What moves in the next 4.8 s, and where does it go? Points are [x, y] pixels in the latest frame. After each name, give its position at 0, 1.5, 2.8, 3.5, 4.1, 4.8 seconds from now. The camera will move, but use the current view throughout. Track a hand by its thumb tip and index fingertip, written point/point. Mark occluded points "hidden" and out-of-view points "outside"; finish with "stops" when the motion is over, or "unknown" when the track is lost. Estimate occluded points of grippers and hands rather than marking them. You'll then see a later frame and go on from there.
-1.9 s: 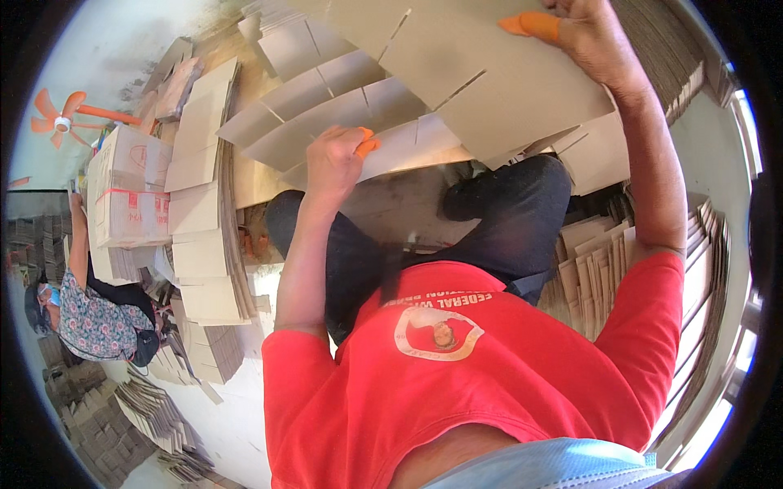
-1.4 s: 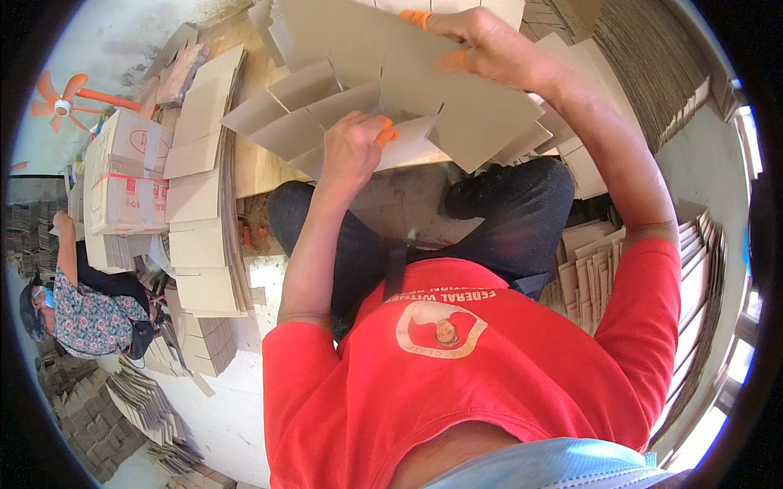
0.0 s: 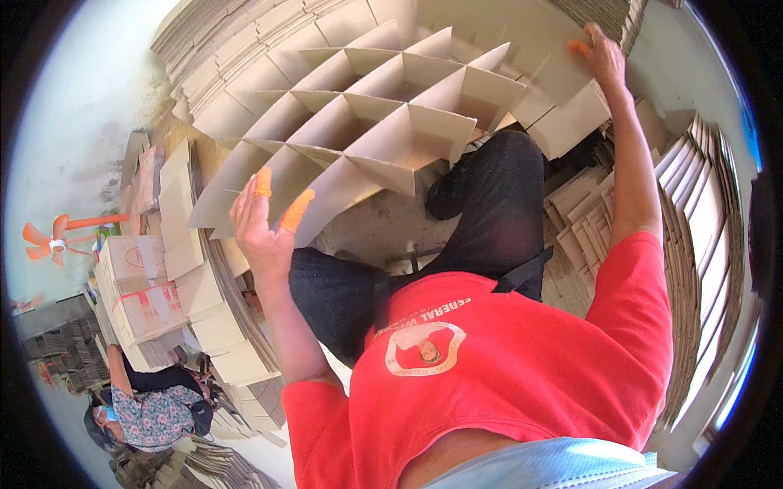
cardboard divider grid: [349, 128] [286, 201] [308, 169] [171, 229] [190, 229] [192, 251]
short slotted cardboard sheet: [532, 55] [244, 186] hidden hidden hidden hidden
short slotted cardboard sheet: hidden [522, 65] [522, 65] [522, 65] [522, 65] [532, 32]
left hand: [305, 197]/[268, 171] [294, 214]/[284, 215] [278, 168]/[254, 149] [196, 296]/[180, 285] [227, 243]/[208, 249] [286, 113]/[266, 103]
right hand: [575, 44]/[586, 28] [289, 144]/[241, 122] [358, 160]/[350, 130] [415, 71]/[394, 56] [550, 80]/[567, 54] [567, 31]/[582, 20]

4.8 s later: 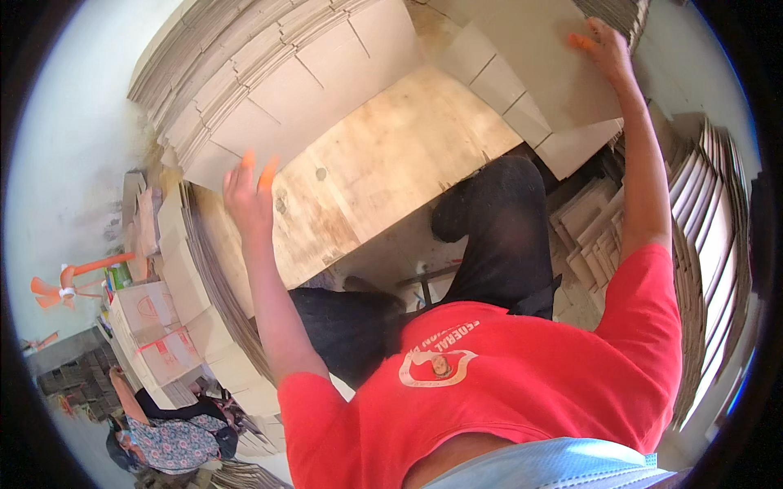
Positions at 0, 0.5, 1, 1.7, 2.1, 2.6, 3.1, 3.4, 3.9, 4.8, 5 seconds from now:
short slotted cardboard sheet: [544, 55] [447, 3] [413, 15] [407, 64] [382, 65] [401, 28] [396, 26] [394, 37] [415, 50] [410, 34] [404, 36]
long slotted cardboard strip: [300, 104] [304, 101] [304, 123] [307, 150] [356, 158] [378, 163] [390, 166] [392, 173] [391, 180] [417, 182] [418, 184]
long slotted cardboard strip: hidden hidden hidden [258, 137] [258, 137] [258, 137] [288, 101] [285, 120] [281, 168] [368, 132] [366, 134]
long slotted cardboard strip: hidden hidden hidden hidden hidden hidden hidden [241, 119] [241, 119] [241, 119] [280, 98]
left hand: [277, 160]/[255, 151] [306, 50]/[299, 35] [329, 70]/[335, 71] [370, 101]/[373, 102] [404, 125]/[405, 123] [335, 62]/[306, 41] [318, 52]/[315, 44] [334, 58]/[335, 53] [356, 70]/[365, 70] [326, 53]/[308, 41] [320, 53]/[307, 37]
right hand: [575, 38]/[590, 25] [525, 7]/outside outside [440, 29]/outside [460, 97]/[433, 42] [479, 110]/[463, 54] [482, 106]/[471, 46] [482, 116]/[464, 52] [486, 135]/[471, 76] [490, 145]/[474, 89] [489, 145]/[471, 86]

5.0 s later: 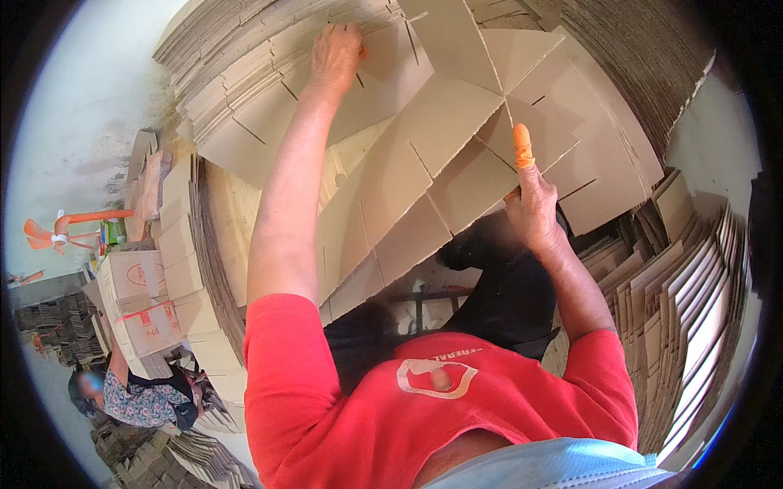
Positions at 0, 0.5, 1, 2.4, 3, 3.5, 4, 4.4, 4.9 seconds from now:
short slotted cardboard sheet: [471, 71] [473, 73] [479, 77] [450, 140] [456, 157] [471, 153] [489, 153] stops
long slotted cardboard strip: [438, 214] [441, 221] [439, 238] [418, 293] [414, 295] [442, 280] [415, 256] [420, 255] [425, 288]
long slotted cardboard strip: [404, 165] [406, 169] [406, 181] [391, 217] [394, 204] [386, 195] [368, 172] stops
long slotted cardboard strip: [318, 104] [317, 105] [312, 111] [308, 156] [320, 155] [325, 134] [317, 126] stops
cardboard divider grid: hidden hidden hidden hidden hidden hidden [392, 171] [395, 172] [401, 185]
left hand: [364, 53]/[353, 34] [357, 48]/[355, 45] [359, 44]/[360, 45] [363, 112]/[362, 111] [379, 112]/[373, 114] [393, 216]/[341, 203] [337, 252]/[327, 244] [343, 247]/[325, 238] [356, 253]/[334, 241]
right hand: [518, 191]/[518, 131] [521, 194]/[522, 133] [523, 201]/[523, 145] [527, 211]/[513, 158] [533, 204]/[507, 148] [541, 168]/[506, 127] [581, 132]/[596, 92] [598, 157]/[621, 122] [632, 112]/[649, 106]

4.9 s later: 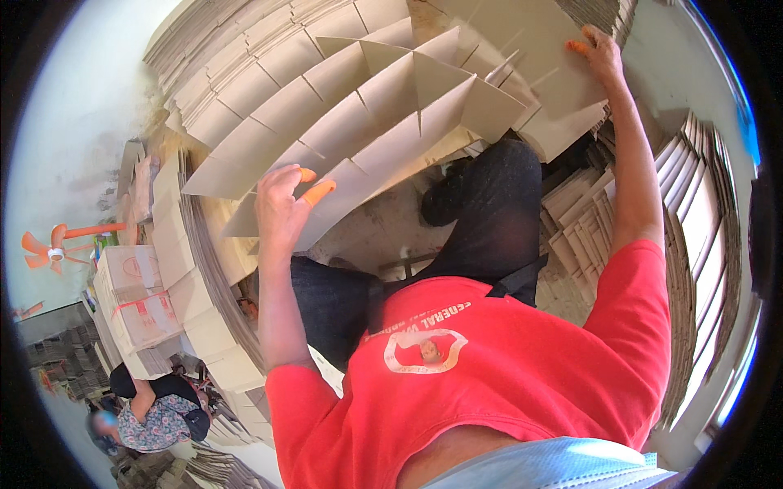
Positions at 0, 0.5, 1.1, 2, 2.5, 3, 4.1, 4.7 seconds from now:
long slotted cardboard strip: [379, 165] [362, 176] [345, 194] [326, 202] [326, 202] [367, 163] [363, 177] [341, 195]
long slotted cardboard strip: [294, 108] [294, 108] [294, 108] [267, 128] [292, 118] stops
short slotted cardboard sheet: [544, 67] [451, 72] [383, 98] [356, 95] [378, 111] stops
short slotted cardboard sheet: hidden [531, 60] [531, 60] [531, 60] [531, 60] [531, 60] [539, 65] [396, 93]
cardboard divider grid: [361, 122] [338, 134] [324, 141] [326, 136] [349, 127] [357, 117] [353, 126] [312, 157]
left hand: [329, 188]/[308, 180] [333, 184]/[318, 181] [339, 180]/[324, 174] [279, 101]/[274, 102] [310, 117]/[287, 118] [327, 180]/[312, 160] [328, 198]/[308, 180] [321, 195]/[315, 187]
right hand: [567, 42]/[583, 35] outside [452, 48]/[436, 24] [421, 96]/[379, 60] [432, 124]/[388, 91] [468, 71]/[464, 54] [577, 30]/[583, 26] [420, 24]/outside

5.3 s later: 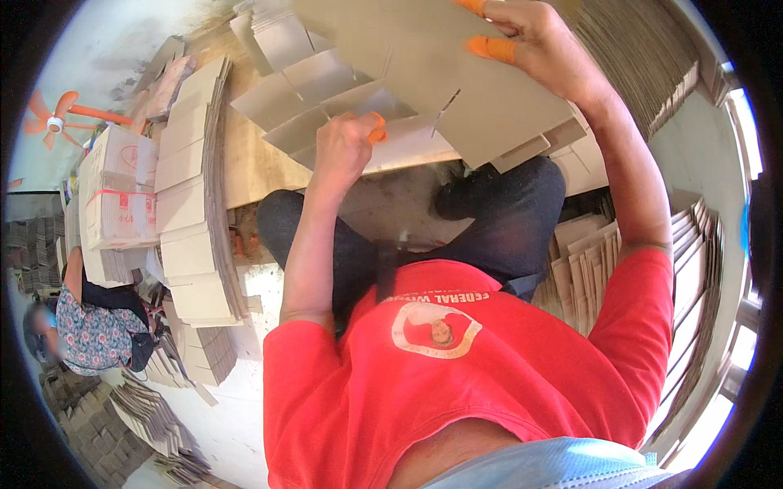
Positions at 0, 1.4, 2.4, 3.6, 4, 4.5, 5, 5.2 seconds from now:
long slotted cardboard strip: [404, 141] [406, 130] [456, 124] hidden hidden hidden hidden hidden
short slotted cardboard sheet: [434, 67] [397, 84] [407, 109] hidden hidden hidden hidden hidden
short slotted cardboard sheet: [581, 153] [581, 153] [581, 153] [381, 80] [357, 91] [333, 104] [325, 102] [321, 102]
cardboard divider grid: [373, 110] [412, 87] [451, 89] [365, 126] [365, 127] [398, 94] stops
left hand: [380, 133]/[379, 127] [376, 129]/[380, 123] [377, 139]/[370, 129] [329, 153]/[325, 143] [327, 147]/[324, 143] [327, 142]/[327, 136] stops
right hand: [485, 44]/[467, 7] [448, 125]/[426, 67] [599, 124]/[620, 99] [452, 62]/[436, 3] [423, 67]/[407, 22] [377, 103]/[354, 59] [385, 121]/[351, 71] [390, 132]/[351, 78]

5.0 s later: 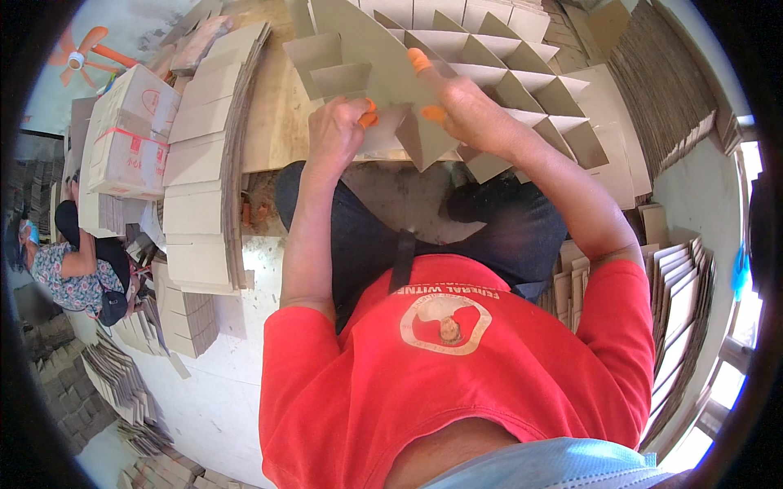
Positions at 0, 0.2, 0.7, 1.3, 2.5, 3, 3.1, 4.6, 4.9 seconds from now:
short slotted cardboard sheet: [385, 76] [383, 75] [380, 75] [385, 78] [387, 79] [381, 101] [380, 98] hidden hidden
cardboard divider grid: [447, 88] [443, 87] [441, 86] [446, 89] [438, 89] [434, 90] [435, 88] [454, 68] [265, 39]
left hand: [370, 117]/[369, 110] [366, 116]/[365, 111] [371, 117]/[368, 104] [334, 91]/[327, 83] [305, 69]/[304, 65] [295, 68]/[278, 57] [292, 69]/[272, 58] [348, 81]/[345, 68] [201, 137]/[184, 131]
right hand: [435, 108]/[414, 53] [439, 119]/[414, 60] [436, 118]/[412, 63] [450, 130]/[421, 69] [450, 147]/[439, 91] [428, 127]/[420, 96] [427, 120]/[424, 92] [598, 166]/[622, 151] [606, 153]/[628, 143]

